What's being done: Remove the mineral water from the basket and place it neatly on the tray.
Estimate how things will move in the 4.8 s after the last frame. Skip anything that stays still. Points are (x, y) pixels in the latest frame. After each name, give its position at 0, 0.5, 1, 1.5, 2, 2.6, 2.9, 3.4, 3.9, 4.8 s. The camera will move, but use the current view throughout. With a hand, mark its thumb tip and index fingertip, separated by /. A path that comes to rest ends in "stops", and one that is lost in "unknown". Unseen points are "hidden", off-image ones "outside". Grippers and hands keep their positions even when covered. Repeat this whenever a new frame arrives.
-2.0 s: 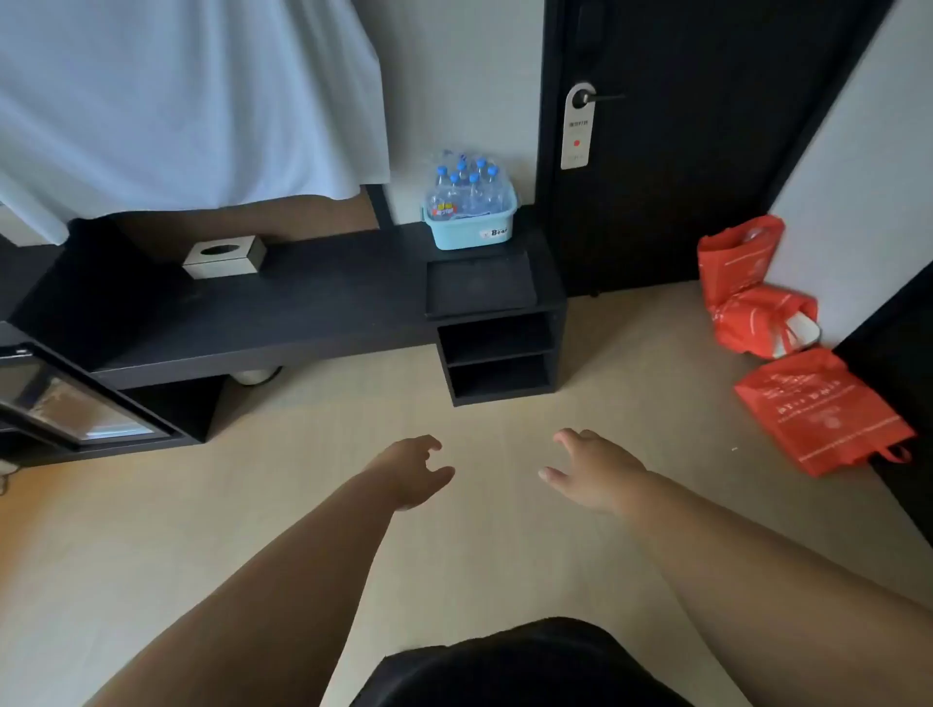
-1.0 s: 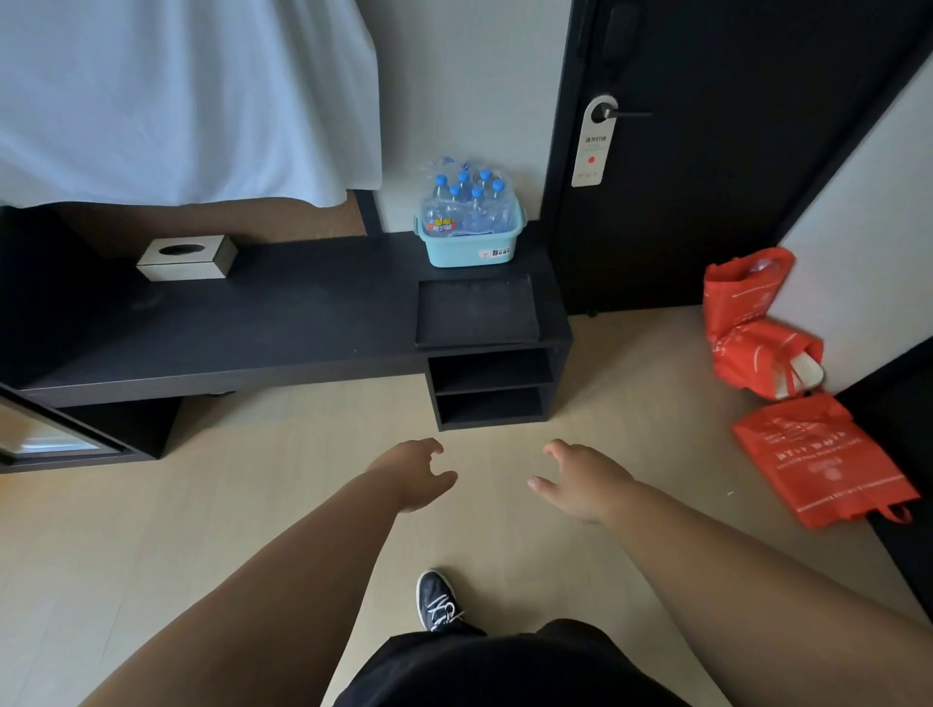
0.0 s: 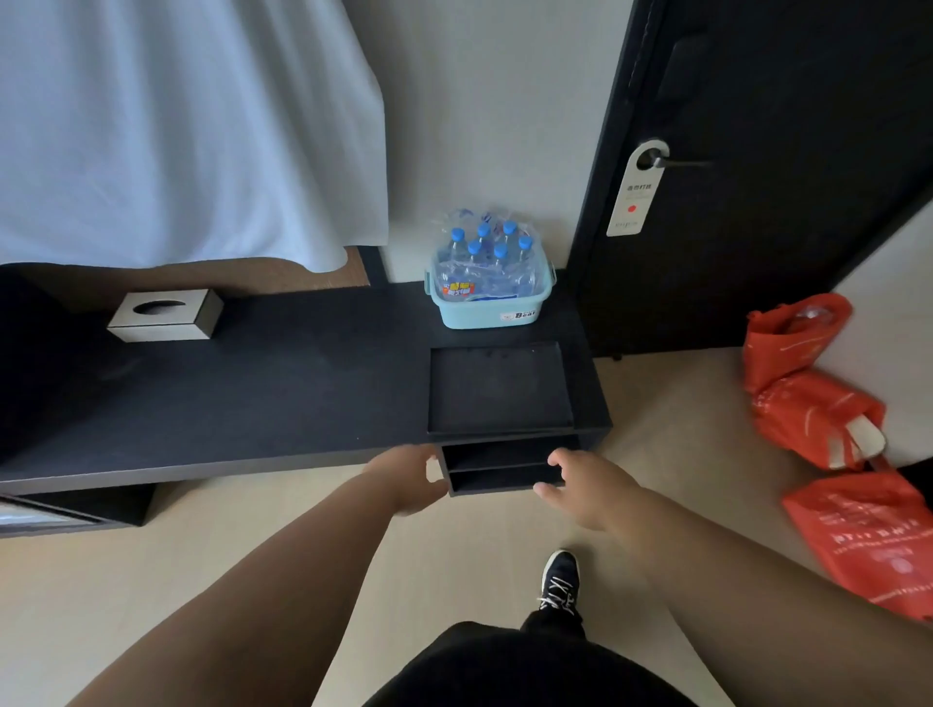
blue-capped water bottle: (474, 274) (474, 274) (474, 274) (474, 274) (474, 274) (474, 274) (476, 276) (476, 270) (474, 226) (461, 295)
blue-capped water bottle: (497, 277) (497, 277) (497, 277) (497, 277) (497, 277) (497, 277) (500, 278) (499, 276) (498, 226) (490, 285)
left hand: (446, 481)/(436, 455) (501, 383)/(480, 368) (492, 371)/(472, 361) (456, 321)/(444, 316) (455, 284)/(447, 284) (473, 241)/(466, 240) (473, 257)/(470, 252) (472, 250)/(473, 248) (473, 204)/(469, 202) (464, 273)/(456, 274)
right hand: (537, 481)/(553, 457) (576, 373)/(586, 361) (564, 364)/(574, 353) (512, 315)/(526, 309) (492, 286)/(509, 288) (498, 247)/(509, 245) (497, 259)/(503, 256) (497, 257)/(501, 253) (496, 207)/(502, 206) (485, 265)/(497, 265)

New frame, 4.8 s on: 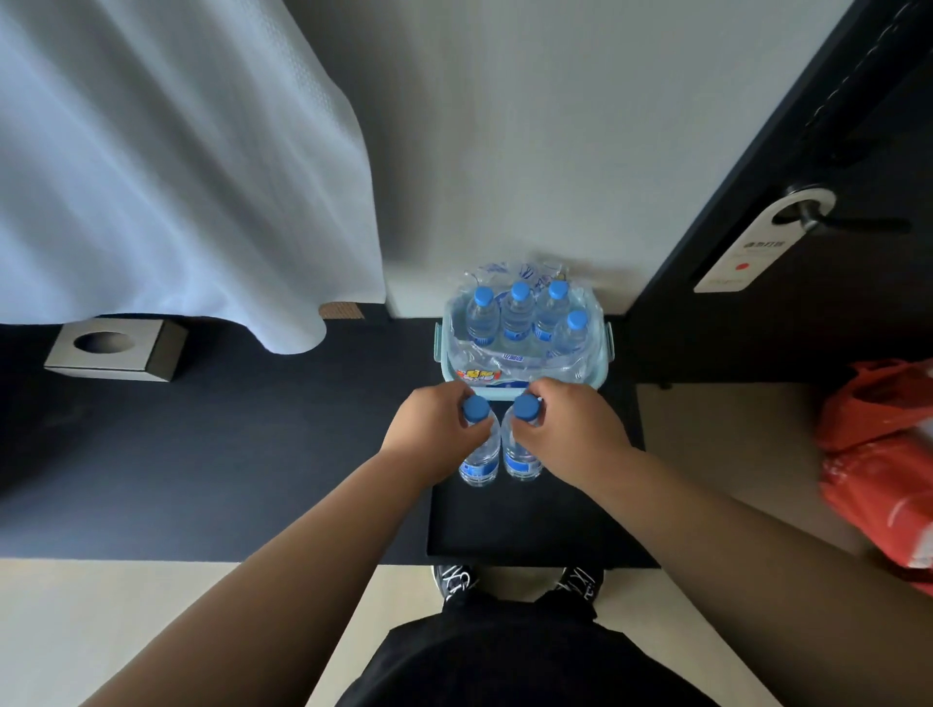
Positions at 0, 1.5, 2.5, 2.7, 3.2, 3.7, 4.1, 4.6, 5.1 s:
blue-capped water bottle: (478, 446) (460, 487) stops
blue-capped water bottle: (522, 443) (495, 492) stops
blue-capped water bottle: (516, 318) (516, 318) (516, 318) (516, 318) (516, 318) (516, 318) (520, 321) (534, 310) (555, 374)
blue-capped water bottle: (570, 343) (570, 343) (570, 343) (570, 343) (570, 343) (564, 343) (567, 345) (573, 327) (606, 381)
left hand: (484, 422)/(472, 417) (471, 423)/(452, 429) (458, 416)/(442, 409) (469, 385)/(456, 376) (513, 314)/(497, 300) (525, 299)/(518, 284) (512, 313)/(515, 299) (543, 277)/(526, 272) (574, 338)/(545, 332)
right hand: (518, 415)/(536, 417) (484, 423)/(498, 442) (511, 410)/(527, 401) (530, 383)/(545, 375) (563, 321)/(578, 309) (568, 325)/(580, 308) (573, 328)/(578, 317) (577, 301)/(584, 281) (598, 345)/(615, 339)

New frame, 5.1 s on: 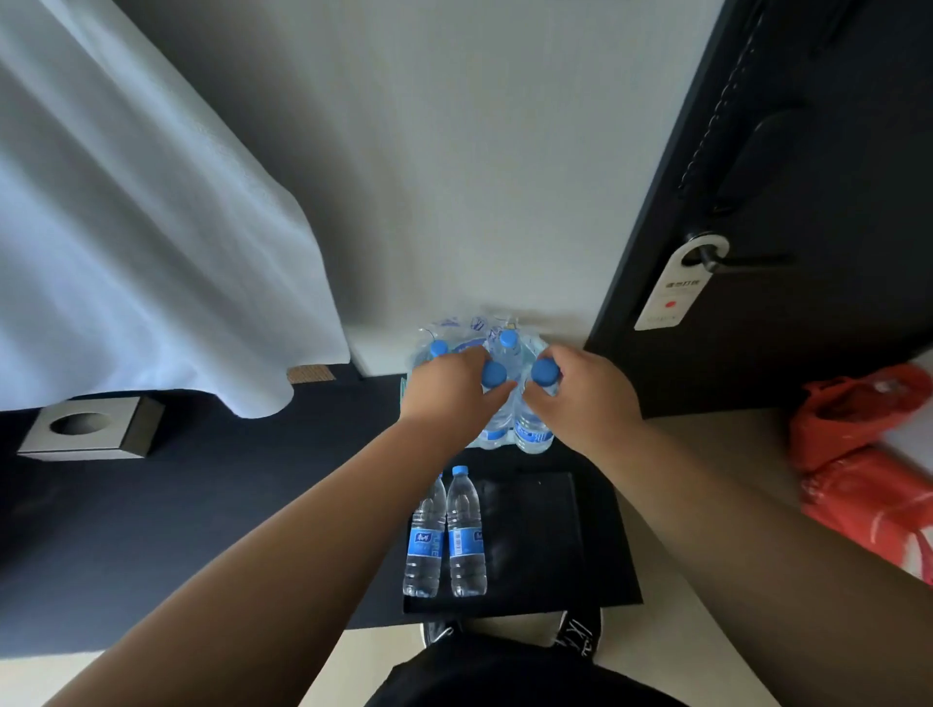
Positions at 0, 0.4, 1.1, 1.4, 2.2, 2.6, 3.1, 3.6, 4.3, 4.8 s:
blue-capped water bottle: (493, 413) (497, 503) (493, 542) (491, 547) (494, 541) (509, 545) stops
blue-capped water bottle: (536, 414) (535, 499) (527, 537) (525, 538) (527, 531) (541, 521) stops
blue-capped water bottle: (440, 364) (440, 364) (440, 364) (440, 364) (440, 364) (440, 364) (440, 364) (447, 369) (448, 375) (459, 371)
left hand: (507, 378)/(483, 375) (504, 474)/(487, 472) (499, 482)/(478, 487) (497, 479)/(477, 488) (480, 496)/(471, 500) (450, 446)/(441, 445) (435, 371)/(426, 363) (442, 353)/(432, 348) (438, 357)/(439, 357) (463, 344)/(454, 336)
right hand: (529, 383)/(543, 376) (527, 475)/(533, 465) (517, 487)/(525, 492) (510, 481)/(521, 485) (520, 496)/(528, 493) (496, 446)/(504, 434) (497, 372)/(507, 360) (502, 350)/(512, 329) (505, 357)/(508, 350) (486, 338)/(501, 330)

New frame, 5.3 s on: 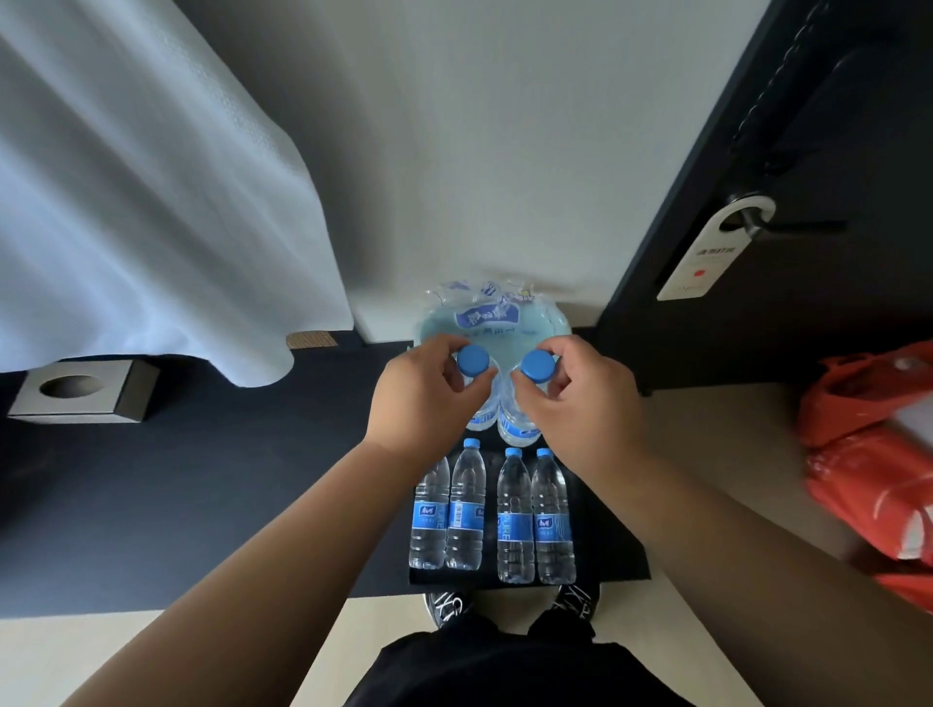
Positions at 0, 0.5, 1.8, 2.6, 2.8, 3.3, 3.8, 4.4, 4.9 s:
black rectangular tray: (500, 519) (500, 519) (500, 519) (500, 519) (500, 519) (500, 519) (500, 519) (500, 518) (499, 538)
blue-capped water bottle: (466, 509) (466, 509) (466, 509) (466, 509) (466, 509) (466, 509) (466, 509) (462, 505) (461, 531)
blue-capped water bottle: (515, 520) (515, 520) (515, 520) (515, 520) (515, 520) (515, 520) (515, 520) (528, 516) (530, 538)
blue-capped water bottle: (553, 520) (553, 520) (553, 520) (553, 520) (553, 520) (553, 520) (553, 520) (565, 489) (566, 505)
blue-capped water bottle: (478, 395) (479, 495) (497, 514) (496, 512) (496, 512) (496, 512) (496, 512) (496, 512) (497, 537)
blue-capped water bottle: (523, 405) (520, 495) (560, 513) (559, 513) (559, 513) (559, 513) (559, 513) (558, 508) (560, 530)
left hand: (486, 371)/(472, 361) (494, 458)/(480, 454) (499, 457)/(487, 461) (447, 508)/(435, 495) (433, 519)/(420, 509) (430, 524)/(410, 515) (437, 528)/(414, 526) (442, 511)/(425, 526) (440, 539)/(419, 556)
right hand: (517, 373)/(535, 368) (511, 454)/(524, 455) (553, 440)/(561, 459) (575, 477)/(598, 483) (581, 490)/(602, 488) (580, 505)/(600, 506) (579, 509)/(594, 514) (582, 505)/(573, 519) (583, 530)/(574, 543)

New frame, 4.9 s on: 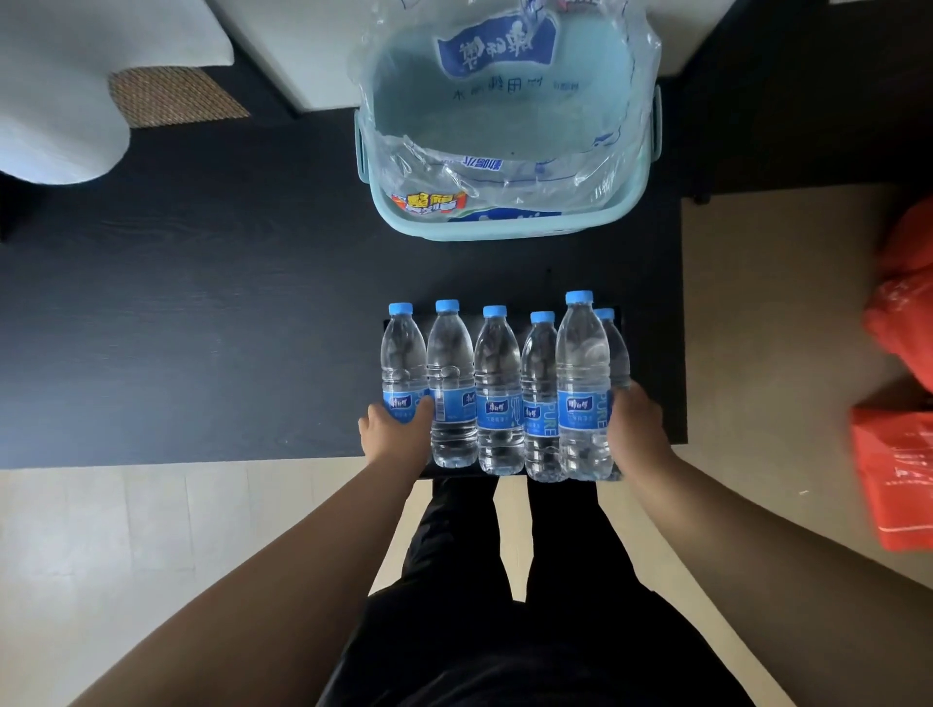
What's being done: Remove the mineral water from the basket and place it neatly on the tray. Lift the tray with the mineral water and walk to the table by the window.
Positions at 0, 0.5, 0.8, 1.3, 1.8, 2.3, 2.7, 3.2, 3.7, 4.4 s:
black rectangular tray: (501, 394) (501, 406) (502, 405) (503, 428) (502, 432) (504, 439) (515, 449) (543, 473) (533, 519) outside
blue-capped water bottle: (404, 385) (404, 392) (404, 394) (404, 424) (402, 422) (398, 428) (380, 439) (331, 463) (205, 526) outside
blue-capped water bottle: (452, 389) (452, 396) (452, 395) (451, 420) (449, 419) (449, 427) (445, 436) (437, 450) (370, 490) outside
blue-capped water bottle: (542, 404) (543, 411) (542, 410) (540, 431) (540, 431) (546, 445) (567, 454) (629, 479) (673, 525) outside
blue-capped water bottle: (615, 392) (613, 406) (614, 407) (616, 429) (614, 432) (628, 450) (680, 473) (833, 542) outside hidden
blue-capped water bottle: (499, 396) (498, 403) (499, 401) (497, 424) (496, 422) (501, 433) (510, 438) (534, 453) (520, 481) outside
blue-capped water bottle: (583, 392) (584, 401) (583, 397) (582, 418) (583, 418) (591, 435) (627, 442) (733, 454) (870, 476) outside
left hand: (426, 400)/(401, 417) (426, 407)/(392, 418) (425, 409)/(394, 422) (423, 437)/(400, 452) (425, 428)/(403, 449) (425, 441)/(398, 452) (417, 449)/(385, 458) (388, 467)/(367, 476) (280, 546)/(285, 541) outside
right hand: (613, 390)/(597, 404) (616, 397)/(611, 396) (616, 395)/(609, 397) (614, 413)/(611, 407) (611, 407)/(603, 429) (615, 427)/(599, 446) (660, 430)/(635, 448) (821, 478)/(705, 448) outside/(782, 451) (319, 656)/(400, 587)

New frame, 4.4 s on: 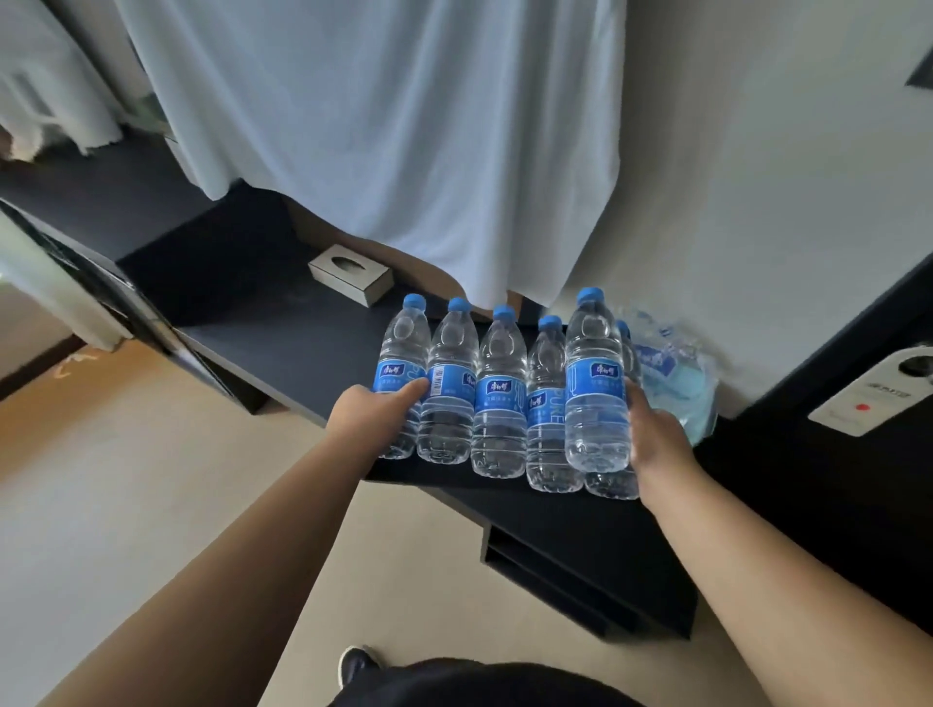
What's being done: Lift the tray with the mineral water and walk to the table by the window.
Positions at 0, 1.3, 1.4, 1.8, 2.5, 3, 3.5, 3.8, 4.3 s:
black rectangular tray: (501, 411) (24, 436) (15, 433) (6, 374) outside outside outside outside outside
blue-capped water bottle: (399, 376) outside outside outside outside outside outside outside outside
blue-capped water bottle: (450, 383) outside outside outside outside outside outside outside outside
blue-capped water bottle: (548, 407) (71, 402) (60, 400) (43, 344) (21, 316) outside outside outside outside
blue-capped water bottle: (624, 410) (133, 359) (122, 355) (96, 300) (69, 277) outside outside outside outside
blue-capped water bottle: (500, 394) (13, 425) (3, 425) outside outside outside outside outside outside
blue-capped water bottle: (595, 380) (95, 355) (84, 354) (60, 303) (35, 281) outside outside outside outside
left hand: (427, 376)/(399, 407) outside outside outside outside outside outside outside outside
right hand: (618, 375)/(600, 415) (109, 338)/(136, 384) (99, 336)/(123, 382) (66, 287)/(97, 328) (38, 266)/(72, 302) outside outside outside outside

